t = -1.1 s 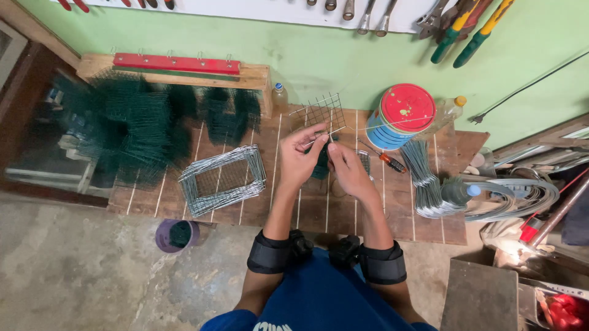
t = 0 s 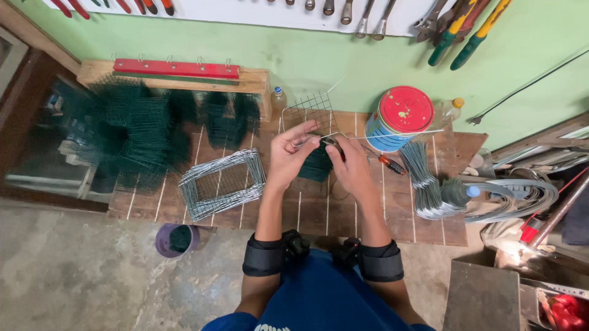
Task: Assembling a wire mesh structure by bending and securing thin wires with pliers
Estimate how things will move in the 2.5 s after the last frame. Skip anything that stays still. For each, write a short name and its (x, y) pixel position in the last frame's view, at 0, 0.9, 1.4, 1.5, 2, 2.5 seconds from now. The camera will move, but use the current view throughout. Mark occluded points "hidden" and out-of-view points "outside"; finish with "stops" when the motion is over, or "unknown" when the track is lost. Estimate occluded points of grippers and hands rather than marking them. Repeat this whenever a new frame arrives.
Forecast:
wire mesh panel with bent wire frame: (308, 116) (322, 120) (307, 111) (309, 115) (316, 124) (313, 120)
small red-handled pliers: (337, 147) (335, 143) (334, 144) (335, 144) (347, 135) (348, 139)

